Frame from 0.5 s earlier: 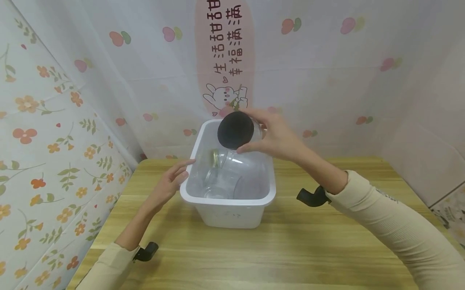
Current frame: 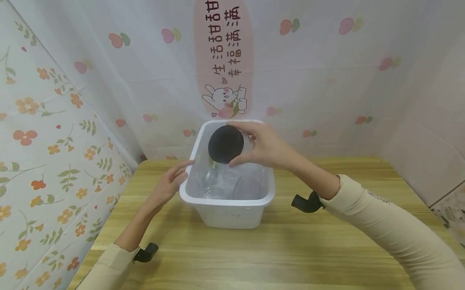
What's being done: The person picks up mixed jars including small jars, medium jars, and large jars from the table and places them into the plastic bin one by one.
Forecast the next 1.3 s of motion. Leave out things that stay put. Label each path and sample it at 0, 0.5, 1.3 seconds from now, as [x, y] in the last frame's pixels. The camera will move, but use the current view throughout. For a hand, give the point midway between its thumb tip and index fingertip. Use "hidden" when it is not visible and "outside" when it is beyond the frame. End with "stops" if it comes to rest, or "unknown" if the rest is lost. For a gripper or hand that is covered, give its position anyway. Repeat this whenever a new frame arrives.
clear jar with black lid: [232, 146] [225, 157] [226, 166]
right hand: [228, 146] [220, 158] [227, 157]

